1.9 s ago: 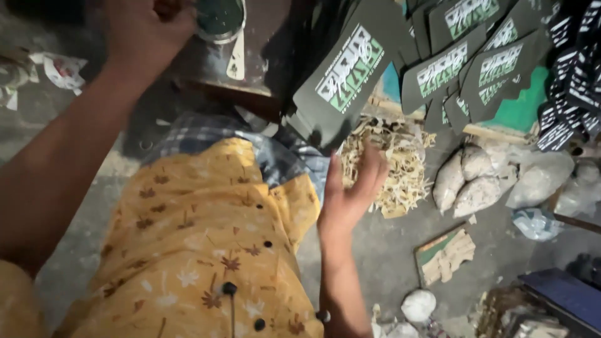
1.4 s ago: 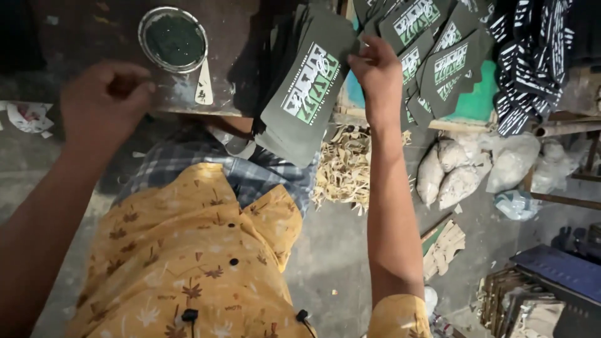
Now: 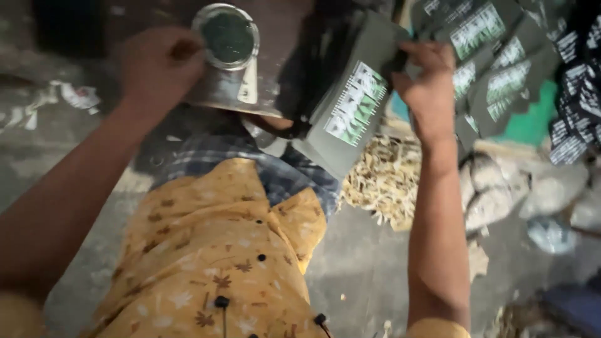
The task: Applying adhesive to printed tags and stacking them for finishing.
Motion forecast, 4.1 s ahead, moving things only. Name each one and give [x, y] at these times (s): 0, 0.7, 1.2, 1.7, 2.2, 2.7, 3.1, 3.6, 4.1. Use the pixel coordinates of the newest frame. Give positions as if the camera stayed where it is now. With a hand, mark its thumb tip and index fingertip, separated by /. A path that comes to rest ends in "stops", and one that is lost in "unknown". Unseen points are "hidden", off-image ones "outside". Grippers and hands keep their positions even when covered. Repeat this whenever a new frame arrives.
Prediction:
grey tag with white and green print: [355, 101] [357, 112] [352, 111] [350, 111] [352, 110] [353, 111] [359, 119] [360, 119] [357, 113]
thin applicator stick: hidden [227, 36] [349, 89] [356, 84] [358, 86] [369, 79] [389, 84] [381, 81] [346, 105]
left hand: [200, 56]/[194, 44] [223, 41]/[223, 32] [341, 91]/[339, 87] [348, 88]/[343, 86] [349, 86]/[343, 88] [364, 80]/[356, 79] [375, 85]/[377, 80] [370, 83]/[366, 79] [342, 106]/[337, 103]
right hand: [394, 80]/[401, 49] [394, 81]/[400, 59] [378, 90]/[385, 61] [377, 90]/[384, 63] [378, 90]/[387, 60] [399, 78]/[392, 55] [399, 83]/[393, 62] [397, 81]/[391, 59] [399, 75]/[392, 59]

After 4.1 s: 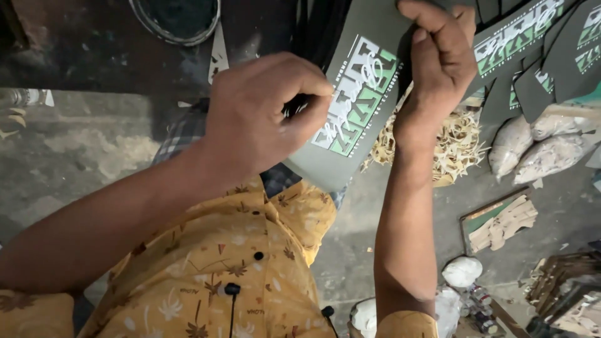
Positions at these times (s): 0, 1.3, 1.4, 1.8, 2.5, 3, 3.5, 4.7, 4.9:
grey tag with white and green print: [359, 92] [359, 93] [358, 93] [364, 90] [375, 86] [372, 88] [363, 86] stops
thin applicator stick: [333, 94] [331, 99] [332, 95] hidden hidden hidden [267, 50] [333, 87] [334, 84]
left hand: [328, 94]/[319, 94] [319, 99]/[314, 102] [322, 96]/[315, 98] [179, 13]/[170, 11] [181, 1]/outside outside [253, 40]/[245, 43] [322, 87]/[313, 92] [319, 88]/[310, 94]
right hand: [416, 35]/[405, 13] [422, 23]/[405, 13] [421, 26]/[404, 17] [421, 32]/[405, 11] [429, 29]/[411, 8] [428, 30]/[411, 10] [426, 29]/[412, 7] [428, 21]/[417, 17] [427, 20]/[416, 20]

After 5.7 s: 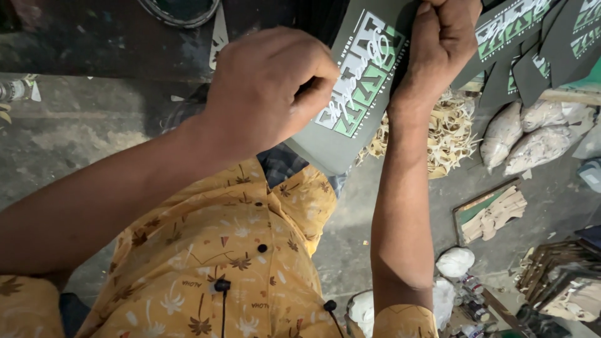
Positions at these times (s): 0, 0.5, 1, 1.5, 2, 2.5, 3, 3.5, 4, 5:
grey tag with white and green print: [364, 71] [362, 72] [363, 70] [366, 72] [371, 68] [364, 61] [359, 51] stops
thin applicator stick: [339, 75] [337, 74] [336, 70] [304, 63] [274, 57] [246, 51] [313, 81] [313, 79] [313, 84] [313, 66]
left hand: [326, 76]/[320, 79] [324, 80]/[316, 81] [323, 73]/[317, 75] outside [191, 13]/[188, 10] [232, 45]/[226, 45] [308, 80]/[296, 86] [302, 75]/[296, 83] [305, 79]/[297, 85] [300, 65]/[291, 76]
right hand: [429, 11]/[421, 13] [429, 9]/[419, 15] [429, 8]/[422, 11] [428, 16]/outside [435, 15]/outside [434, 9]/outside [433, 4]/outside [434, 4]/[426, 2] [436, 3]/[425, 8] outside/[431, 16]

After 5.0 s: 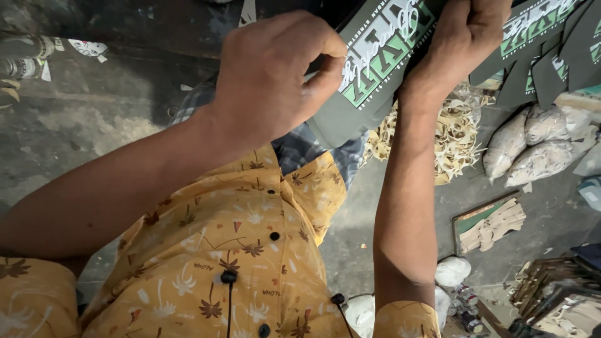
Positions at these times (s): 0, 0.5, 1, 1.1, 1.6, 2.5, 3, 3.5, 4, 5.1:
grey tag with white and green print: [385, 47] [381, 46] outside outside outside outside outside hidden hidden hidden
grey tag with white and green print: hidden hidden [383, 44] [383, 44] [385, 45] [389, 38] [378, 52] [386, 70] [388, 69] [377, 63]
thin applicator stick: [347, 53] [338, 51] [311, 56] [314, 74] outside outside [359, 21] [410, 30] [410, 27] [371, 37]
left hand: [334, 51]/[326, 61] [332, 49]/[320, 56] [297, 54]/[293, 53] [303, 70]/[299, 69] outside outside [341, 12]/[337, 9] [395, 31]/[391, 29] [395, 27]/[395, 26] [362, 39]/[354, 38]
right hand: outside/[456, 16] outside/[457, 17] outside [586, 47]/outside [450, 17]/outside [452, 7]/outside [435, 10]/outside [425, 22]/outside [424, 19]/[433, 1] [425, 23]/[431, 5]

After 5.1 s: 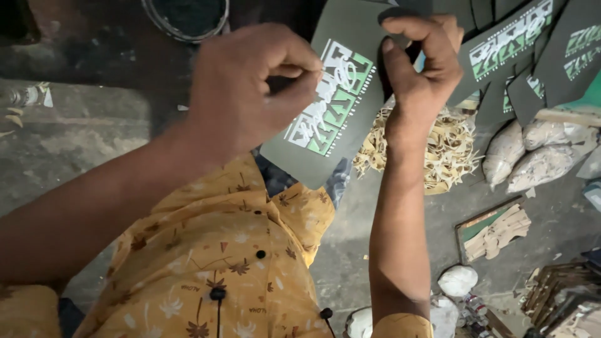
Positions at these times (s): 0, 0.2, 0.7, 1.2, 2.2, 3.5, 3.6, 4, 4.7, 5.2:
grey tag with white and green print: [331, 96] [327, 98] [326, 99] [350, 81] [346, 82] [345, 81] [347, 81] [345, 83] stops
thin applicator stick: [323, 71] [323, 72] [322, 74] [323, 89] [329, 78] [330, 75] [329, 78] [326, 85] [328, 78] [321, 81]
left hand: [316, 73]/[306, 74] [318, 74]/[306, 77] [311, 72]/[304, 79] [314, 89]/[306, 89] [316, 79]/[307, 89] [317, 81]/[306, 86] [318, 82]/[306, 88] [320, 86]/[310, 88] [319, 84]/[307, 88] [303, 77]/[292, 83]
right hand: [386, 48]/[387, 33] [385, 50]/[386, 35] [385, 50]/[386, 38] [409, 34]/[415, 17] [405, 40]/[411, 15] [403, 40]/[412, 13] [404, 40]/[412, 13] [403, 42]/[410, 15] [403, 42]/[408, 18] [403, 42]/[409, 12]

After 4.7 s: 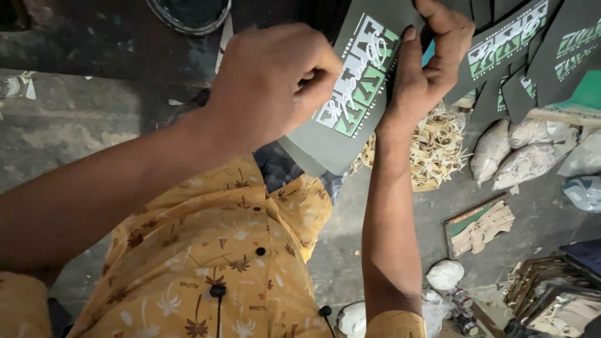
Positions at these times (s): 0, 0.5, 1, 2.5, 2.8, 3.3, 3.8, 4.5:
thin applicator stick: [342, 69] [334, 72] hidden [341, 63] [338, 68] [337, 67] [331, 94] [319, 94]
left hand: [331, 76]/[320, 78] [316, 68]/[305, 73] outside [327, 65]/[317, 70] [326, 69]/[316, 74] [325, 68]/[317, 72] [324, 93]/[315, 96] [315, 90]/[305, 95]

